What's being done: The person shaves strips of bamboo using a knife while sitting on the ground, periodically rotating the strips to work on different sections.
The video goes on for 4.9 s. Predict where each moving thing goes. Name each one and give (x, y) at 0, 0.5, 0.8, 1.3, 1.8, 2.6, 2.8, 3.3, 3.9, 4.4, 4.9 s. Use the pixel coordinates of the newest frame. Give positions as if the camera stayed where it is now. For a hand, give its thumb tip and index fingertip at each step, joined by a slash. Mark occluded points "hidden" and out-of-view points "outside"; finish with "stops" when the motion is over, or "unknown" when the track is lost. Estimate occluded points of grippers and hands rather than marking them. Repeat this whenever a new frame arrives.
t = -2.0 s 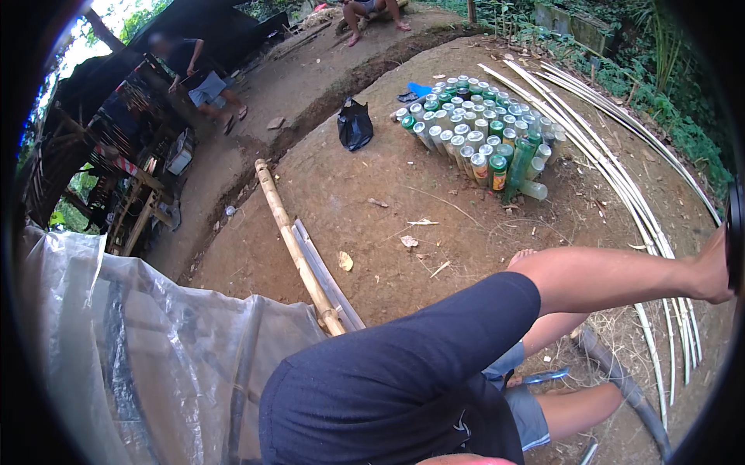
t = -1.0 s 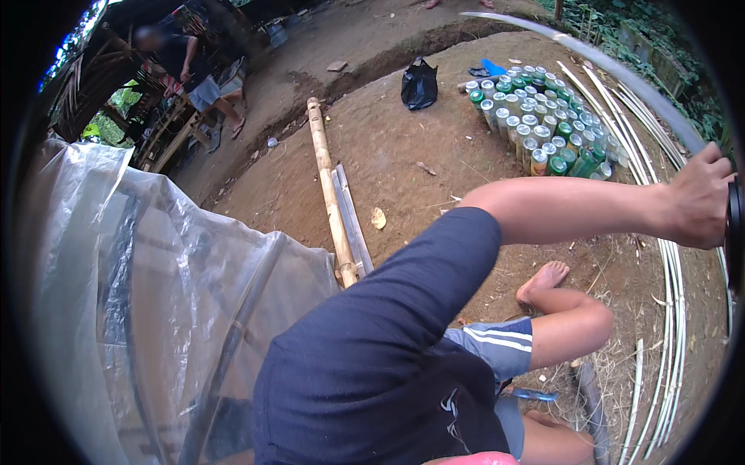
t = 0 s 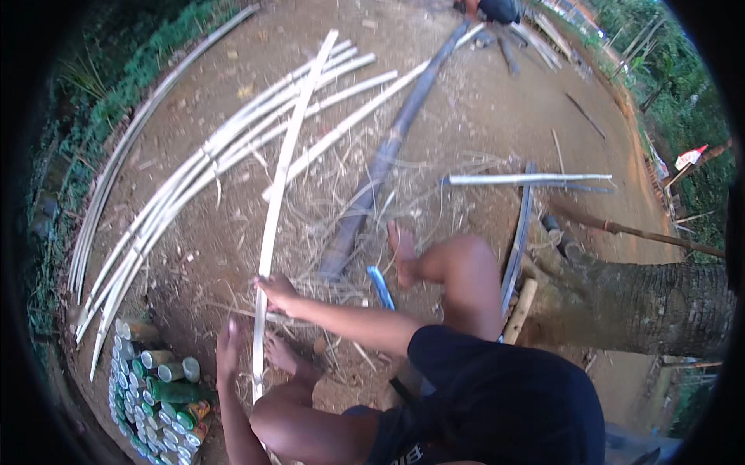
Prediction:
long split bamboo strip: (269, 238) (259, 296) (256, 300) (231, 312) (266, 281) (271, 295) (273, 295) (297, 299) (328, 317) (326, 338) (337, 322)
machete knife with reddish handle: (384, 295) (384, 295) (388, 307) (396, 291) (378, 193) (352, 229) (357, 228) (420, 131) (448, 107) (420, 280) (443, 178)
left hand: (231, 322)/(236, 317) (259, 312)/(266, 319) (255, 319)/(259, 330) (232, 365)/(245, 376) (261, 409)/(257, 414) (276, 323)/(284, 345) (273, 334)/(285, 359) (290, 366)/(296, 388) (322, 387)/(322, 404) (324, 384)/(326, 386) (336, 375)/(330, 387)
right hand: (256, 273)/(257, 284) (397, 288)/(406, 284) (391, 327)/(403, 314) (381, 301)/(384, 306) (377, 247)/(394, 249) (398, 230)/(410, 222) (405, 237)/(413, 227) (442, 175)/(443, 164) (464, 151)/(462, 146) (451, 281)/(458, 269) (462, 221)/(462, 210)

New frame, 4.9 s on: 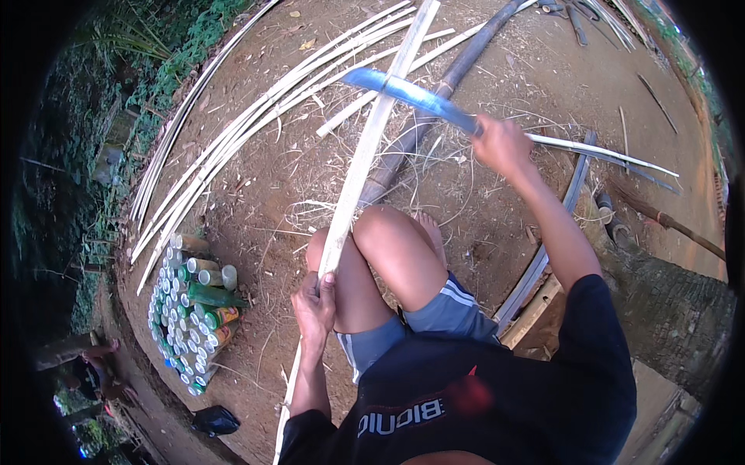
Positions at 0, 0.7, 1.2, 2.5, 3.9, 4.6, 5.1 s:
long split bamboo strip: (340, 227) (326, 217) (317, 227) (323, 228) (329, 216) (333, 208) (333, 199)
machete knife with reddish handle: (431, 103) (432, 88) (392, 177) (398, 153) (432, 84) (423, 96) (429, 69)
left hand: (328, 272)/(324, 287) (316, 282)/(312, 301) (311, 268)/(318, 288) (318, 262)/(325, 281) stops
right hand: (471, 154)/(471, 144) (481, 108)/(477, 102) (442, 185)/(445, 175) (448, 184)/(453, 177) (468, 131)/(467, 126) (470, 97)/(468, 89) (471, 75)/(473, 65)

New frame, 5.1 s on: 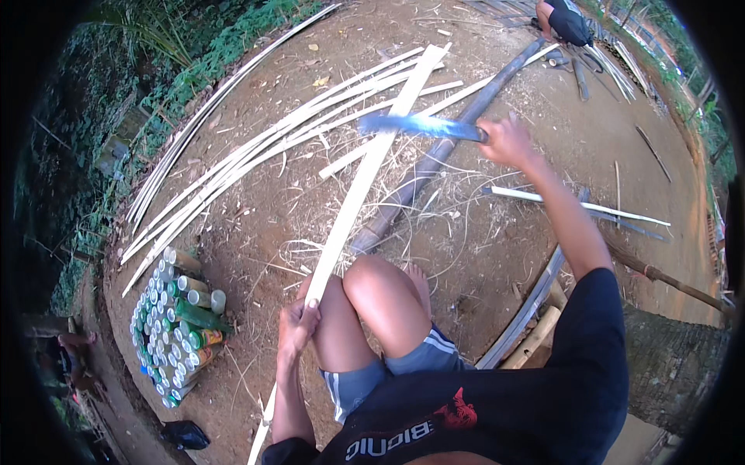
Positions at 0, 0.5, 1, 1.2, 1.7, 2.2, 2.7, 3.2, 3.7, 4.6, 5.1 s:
long split bamboo strip: (334, 244) (299, 273) (265, 259) (262, 262) (298, 284) (339, 291) (338, 305) (328, 303) (336, 290) (328, 291) (324, 296)
machete knife with reddish handle: (440, 127) (471, 239) (531, 216) (499, 207) (367, 260) (377, 273) (382, 274) (359, 283) (391, 231) (411, 209) (470, 140)
left hand: (314, 298)/(316, 320) (302, 296)/(296, 298) (261, 267)/(272, 285) (258, 270)/(268, 284) (298, 294)/(299, 299) (337, 296)/(335, 300) (318, 342)/(313, 348) (315, 343)/(312, 351) (315, 349)/(311, 356) (305, 362)/(304, 371) (302, 353)/(301, 362)
right hand: (479, 137)/(482, 126) (458, 263)/(467, 272) (496, 243)/(502, 251) (442, 245)/(449, 252) (371, 298)/(381, 305) (382, 299)/(392, 302) (389, 295)/(398, 291) (389, 284)/(391, 277) (419, 250)/(419, 249) (448, 213)/(447, 211) (462, 152)/(467, 157)

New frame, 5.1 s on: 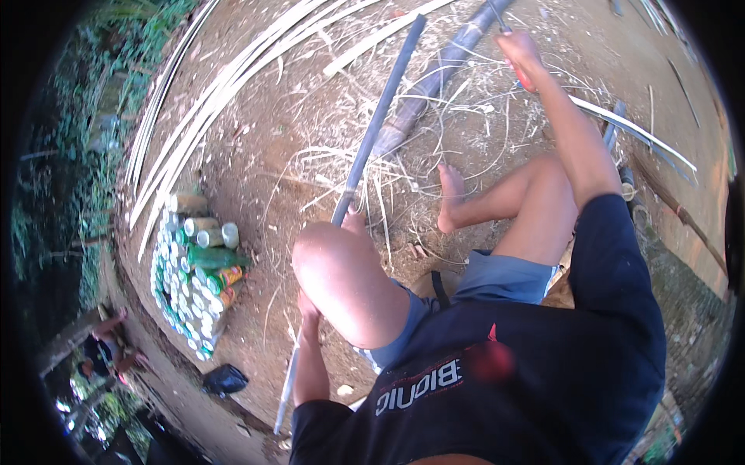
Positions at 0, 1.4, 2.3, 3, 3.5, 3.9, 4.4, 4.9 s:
long split bamboo strip: (341, 209) (331, 160) (338, 161) (338, 157) (350, 165) (318, 165) (324, 145) (332, 143)
machete knife with reddish handle: (503, 26) (410, 141) (436, 78) (478, 24) outside (432, 63) (391, 126) (402, 94)
left hand: (325, 277)/(325, 287) (325, 181)/(320, 198) (320, 187)/(319, 208) (313, 201)/(321, 217) (309, 249)/(311, 263) (304, 192)/(310, 219) (319, 150)/(324, 180) (328, 159)/(335, 188)
right hand: (494, 38)/(500, 44) (460, 152)/(460, 144) (474, 113)/(475, 105) (510, 58)/(511, 57) (540, 12)/(543, 18) (468, 101)/(477, 100) (441, 139)/(439, 127) (460, 102)/(457, 98)

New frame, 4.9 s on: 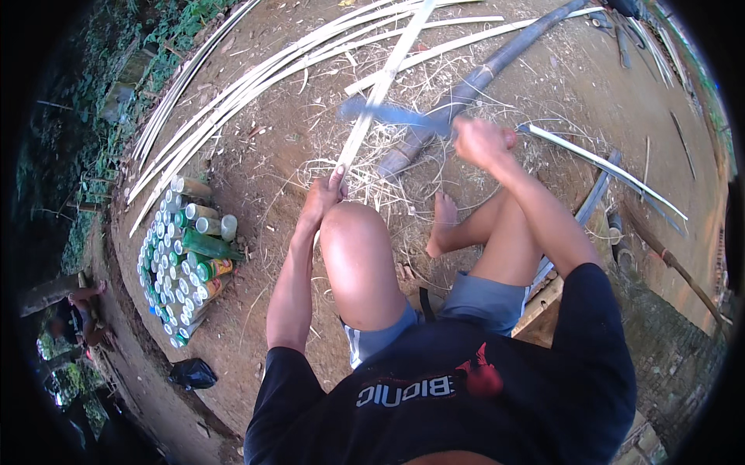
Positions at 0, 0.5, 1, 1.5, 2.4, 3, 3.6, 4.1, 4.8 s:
long split bamboo strip: (347, 155) (339, 173) (335, 178) (345, 175) (348, 182) (328, 195) (306, 151) (336, 155) (318, 192)
machete knife with reddish handle: (417, 121) (415, 125) (425, 102) (478, 21) (528, 69) (511, 152) (486, 229) (468, 122) (405, 59)
left hand: (342, 168)/(342, 197) (331, 189)/(329, 218) (322, 203)/(321, 231) (326, 211)/(326, 239) (325, 218)/(329, 246) (320, 205)/(315, 217) (302, 161)/(302, 162) (341, 140)/(340, 137) (310, 222)/(312, 235)
right hand: (466, 135)/(464, 131) (467, 119)/(466, 116) (472, 116)/(470, 108) (504, 55)/(502, 53) (517, 49)/(518, 56) (492, 270)/(498, 272) (484, 248)/(493, 255) (447, 153)/(449, 161) (382, 63)/(385, 68)

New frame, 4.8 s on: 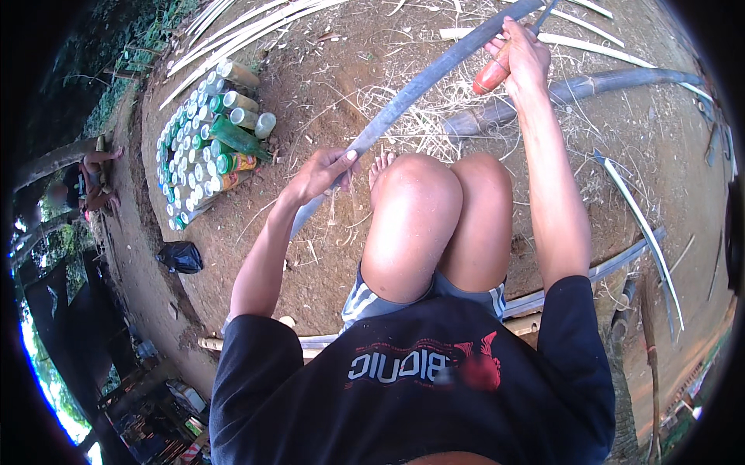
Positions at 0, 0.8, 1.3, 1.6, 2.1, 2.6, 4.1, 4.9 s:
long split bamboo strip: (378, 126) (427, 100) (416, 108) (409, 95) (404, 119) (397, 128) (389, 114) (399, 129)
machete knife with reddish handle: (530, 31) (498, 110) (514, 100) (503, 90) (562, 75) (616, 101) (517, 70) (559, 75)
left hand: (357, 154)/(353, 167) (414, 104)/(406, 122) (387, 126)/(381, 143) (383, 114)/(377, 131) (372, 143)/(365, 158) (359, 157)/(352, 173) (375, 137)/(371, 137) (334, 197)/(332, 196)
right hand: (505, 23)/(503, 29) (528, 144)/(535, 140) (544, 132)/(550, 123) (535, 128)/(541, 125) (562, 121)/(569, 119) (602, 114)/(608, 118) (561, 105)/(560, 103) (600, 113)/(599, 108)

